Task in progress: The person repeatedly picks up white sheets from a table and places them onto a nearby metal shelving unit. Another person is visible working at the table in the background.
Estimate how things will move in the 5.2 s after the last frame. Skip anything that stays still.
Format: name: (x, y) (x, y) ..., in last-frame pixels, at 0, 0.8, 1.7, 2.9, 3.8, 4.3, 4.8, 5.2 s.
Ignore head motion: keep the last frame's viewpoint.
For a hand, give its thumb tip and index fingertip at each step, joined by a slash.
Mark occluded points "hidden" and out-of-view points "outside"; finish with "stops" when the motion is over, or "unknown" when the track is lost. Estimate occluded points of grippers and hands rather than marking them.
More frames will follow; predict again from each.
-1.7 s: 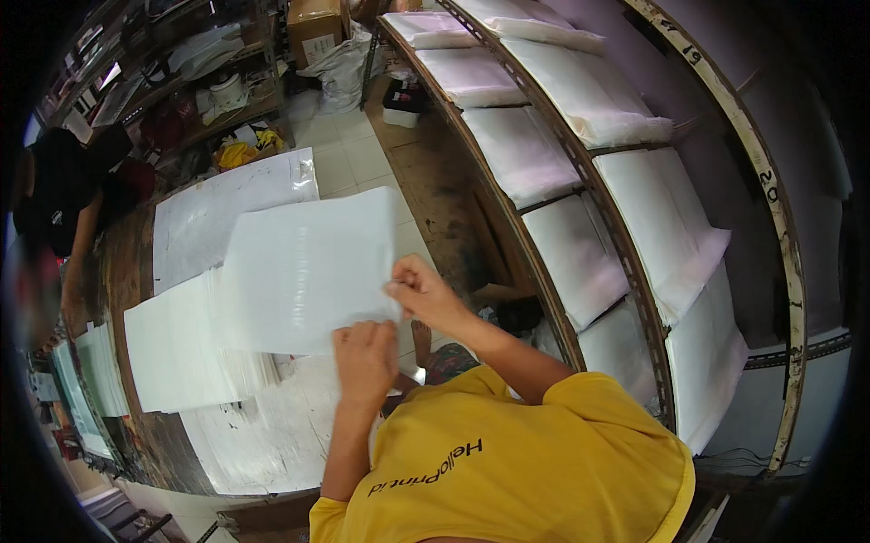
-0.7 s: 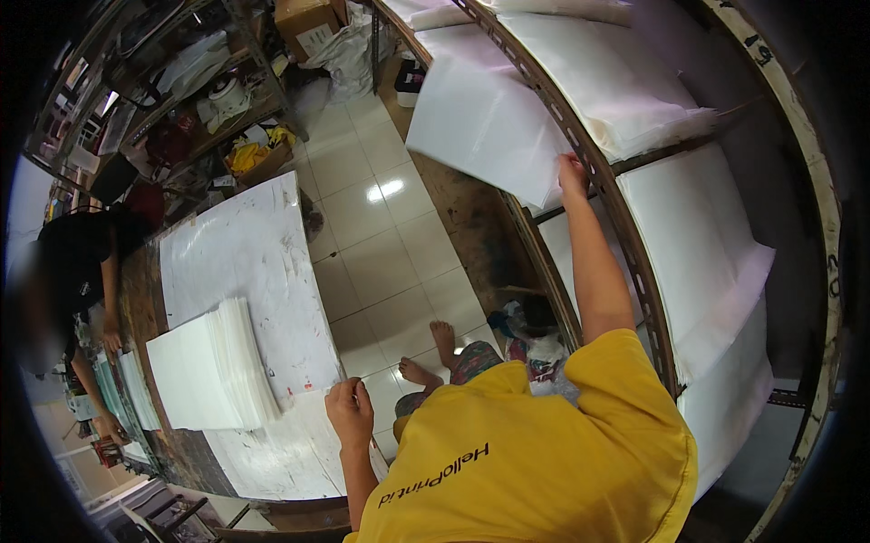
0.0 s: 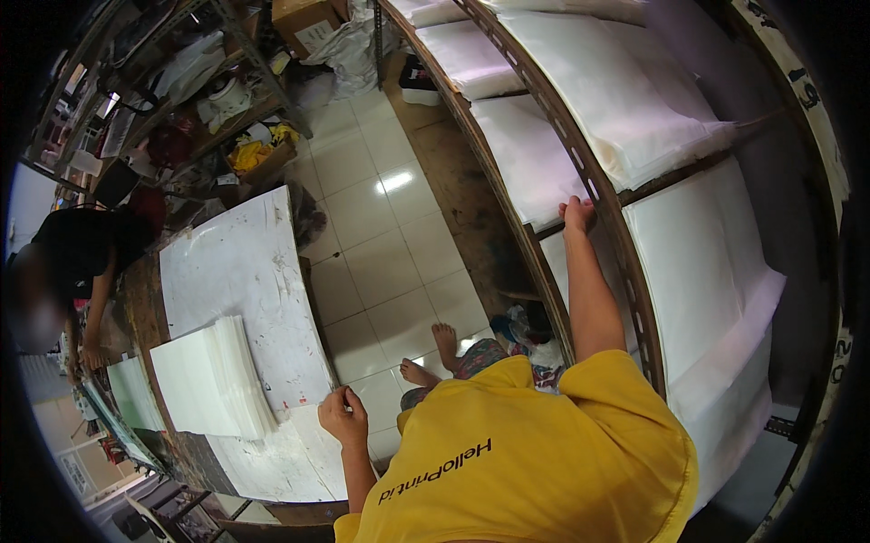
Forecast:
translucent white printed sheet: (533, 156) (545, 180) stops
translucent white printed sheet: hidden (149, 405) (149, 405) (280, 441) (545, 264) (669, 247) (661, 254) hidden
left hand: (347, 391)/(348, 391) (347, 392)/(347, 392) (224, 448)/(210, 447) (351, 437)/(351, 431) (340, 437)/(331, 427) (331, 438)/(319, 428) (329, 438)/(320, 430) (357, 431)/(347, 424)
right hand: (569, 197)/(578, 199) (481, 201)/(497, 193) (459, 338)/(462, 338) (377, 441)/(367, 411) (636, 269)/(641, 259) (703, 287)/(706, 291) (698, 296)/(704, 298) (674, 299)/(678, 296)

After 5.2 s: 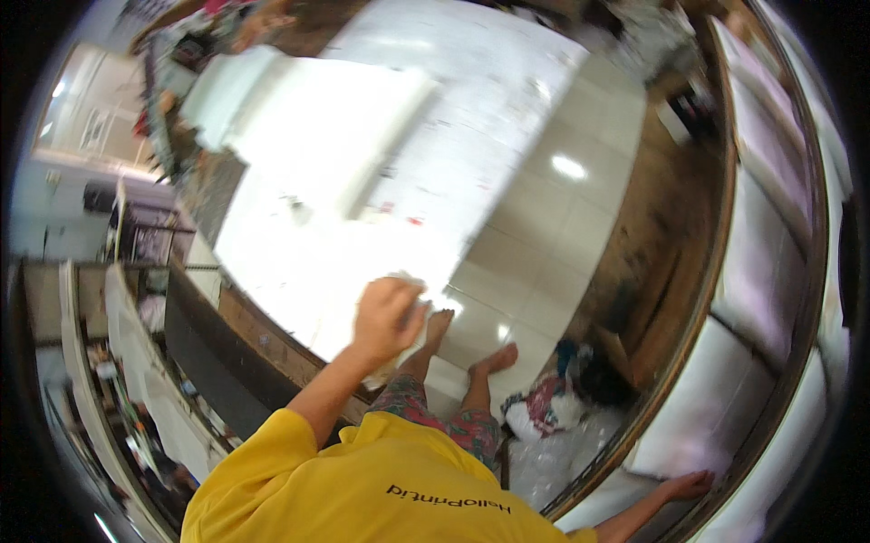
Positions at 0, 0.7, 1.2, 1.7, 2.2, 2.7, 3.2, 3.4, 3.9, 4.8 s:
translucent white printed sheet: hidden (250, 118) (259, 142) (452, 417) (685, 439) (703, 403) (700, 411) (701, 401) (697, 423) (697, 423)
translucent white printed sheet: hidden hidden hidden hidden hidden hidden hidden hidden (165, 115) (238, 103)
left hand: (417, 309)/(419, 292) (259, 183)/(254, 176) (306, 234)/(304, 232) (441, 444)/(449, 438) (380, 297)/(382, 291) (382, 295)/(383, 290) (382, 296)/(380, 290) (381, 297)/(379, 290) (398, 316)/(395, 307) (255, 155)/(254, 150)
right hand: (713, 463)/(714, 464) (559, 333)/(561, 326) (471, 345)/(478, 333) (531, 415)/(528, 413) (682, 394)/(675, 387) (690, 443)/(686, 440) (687, 443)/(683, 445) (686, 442)/(683, 448) (680, 423)/(688, 421) (572, 410)/(574, 404)

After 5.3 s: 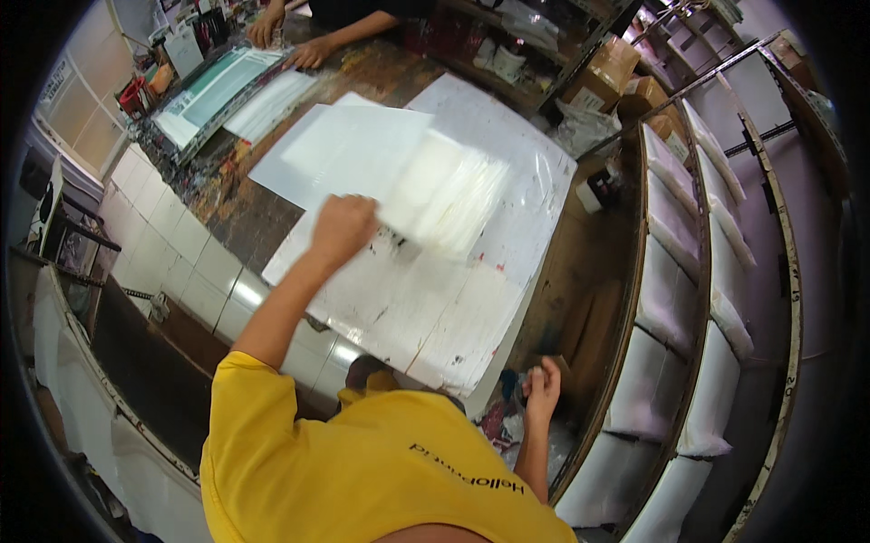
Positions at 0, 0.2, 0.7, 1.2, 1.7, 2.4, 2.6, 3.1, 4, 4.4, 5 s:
translucent white printed sheet: (347, 156) (418, 268) (510, 355) (585, 444) (639, 422) (605, 476) (620, 477) (608, 477) stops
translucent white printed sheet: hidden hidden hidden hidden hidden hidden hidden hidden (304, 132) (309, 131) (483, 313)
left hand: (370, 220)/(368, 217) (459, 340)/(457, 336) (497, 431)/(498, 425) (444, 335)/(450, 322) (422, 336)/(427, 315) (417, 330)/(426, 307) (415, 331)/(424, 308) (405, 334)/(418, 314) (322, 208)/(319, 189) (315, 195)/(312, 189) (439, 368)/(445, 365)
right hand: (537, 370)/(542, 360) (521, 354)/(530, 331) (540, 412)/(545, 409) (584, 449)/(585, 447) (634, 483)/(632, 482) (610, 527)/(609, 534) (606, 531)/(608, 536) (618, 526)/(617, 529) (562, 394)/(563, 389) (522, 391)/(523, 387) (472, 368)/(483, 364)

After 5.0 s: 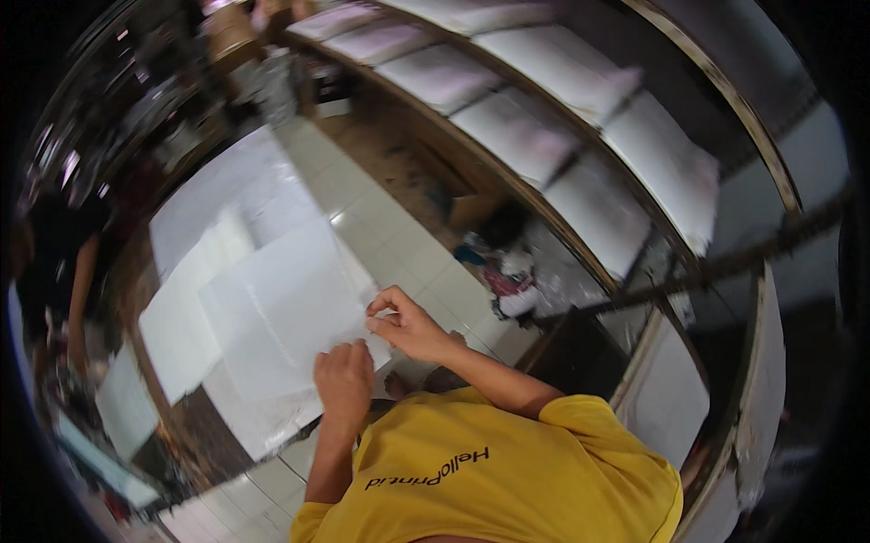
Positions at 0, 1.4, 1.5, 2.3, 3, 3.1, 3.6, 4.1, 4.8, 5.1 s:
translucent white printed sheet: (292, 312) (588, 225) (590, 229) (593, 224) (600, 220) stops
translucent white printed sheet: hidden hidden hidden hidden (121, 407) (121, 407) (121, 407) (175, 375) (187, 371) (244, 367)
left hand: (362, 353)/(361, 347) (359, 321)/(354, 321) (356, 325)/(352, 326) (361, 318)/(354, 318) (345, 343)/(339, 336) (307, 363)/(302, 358) (233, 427)/(227, 423) (225, 383)/(211, 379) (234, 371)/(231, 378) (296, 396)/(292, 404)
right hand: (375, 323)/(378, 310) (635, 253)/(641, 257) (643, 258)/(642, 260) (636, 257)/(641, 263) (507, 286)/(508, 288) (492, 294)/(492, 297) (435, 260)/(433, 258) (394, 326)/(391, 322) (338, 365)/(334, 355) (295, 391)/(288, 366)

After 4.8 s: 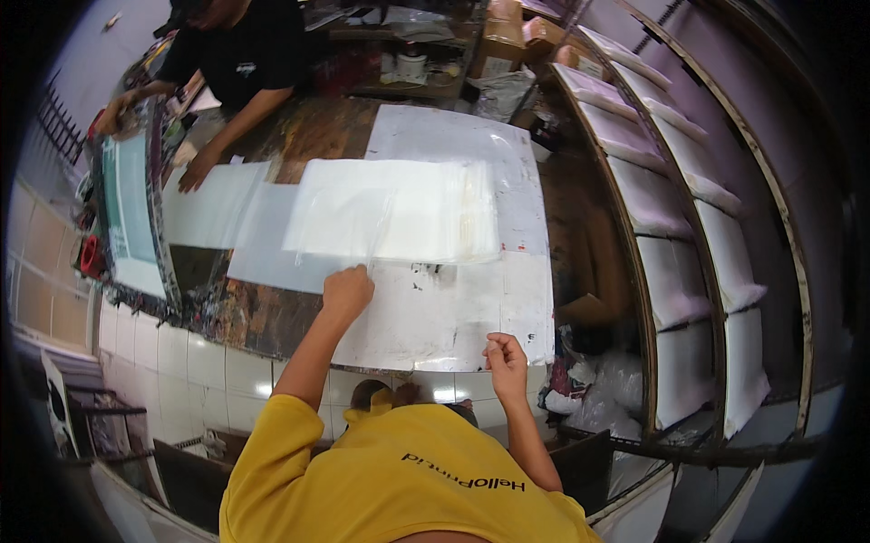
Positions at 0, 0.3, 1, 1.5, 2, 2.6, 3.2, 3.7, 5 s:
translucent white printed sheet: (306, 238) (393, 284) (703, 413) hidden outside outside stops
translucent white printed sheet: hidden hidden hidden hidden hidden hidden (220, 202) (220, 202) (301, 217)
left hand: (371, 278)/(361, 281) (442, 342)/(431, 346) (540, 388)/(536, 385) (528, 364)/(522, 361) (536, 373)/(529, 369) (521, 369)/(518, 367) (413, 338)/(412, 332) (358, 328)/(355, 308) (326, 271)/(320, 265)
right hand: (490, 345)/(489, 336) (462, 339)/(468, 317) (764, 403)/(765, 399) unknown

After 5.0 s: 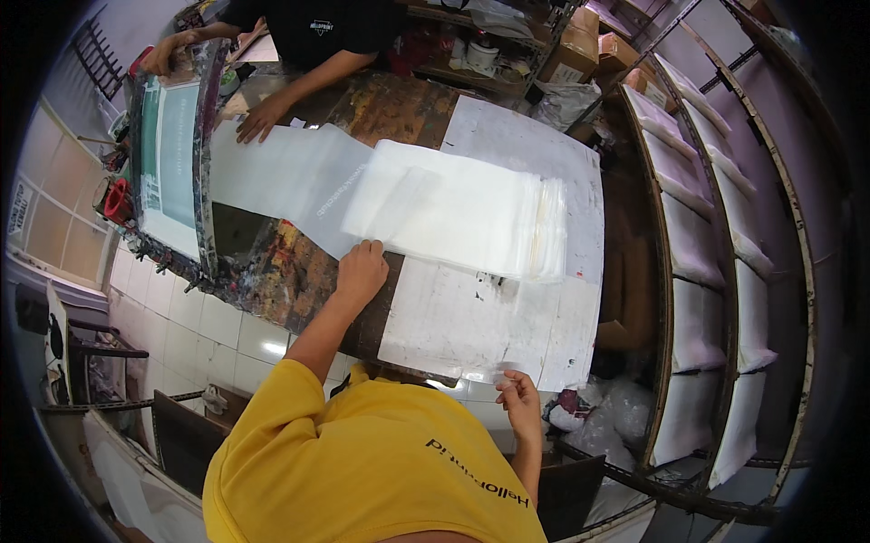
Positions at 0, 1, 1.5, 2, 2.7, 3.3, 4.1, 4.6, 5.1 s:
translucent white printed sheet: (360, 197) (631, 459) hidden hidden hidden hidden hidden hidden hidden
translucent white printed sheet: hidden hidden hidden hidden (290, 155) (360, 202) (460, 317) hidden hidden
left hand: (380, 260)/(374, 252) (524, 390)/(523, 383) (491, 362)/(486, 357) (500, 365)/(495, 360) (483, 363)/(479, 356) (407, 285)/(405, 266) (464, 360)/(468, 354) (448, 387)/(457, 376) (418, 364)/(437, 351)
right hand: (506, 382)/(505, 373) (669, 450)/(673, 442) unknown

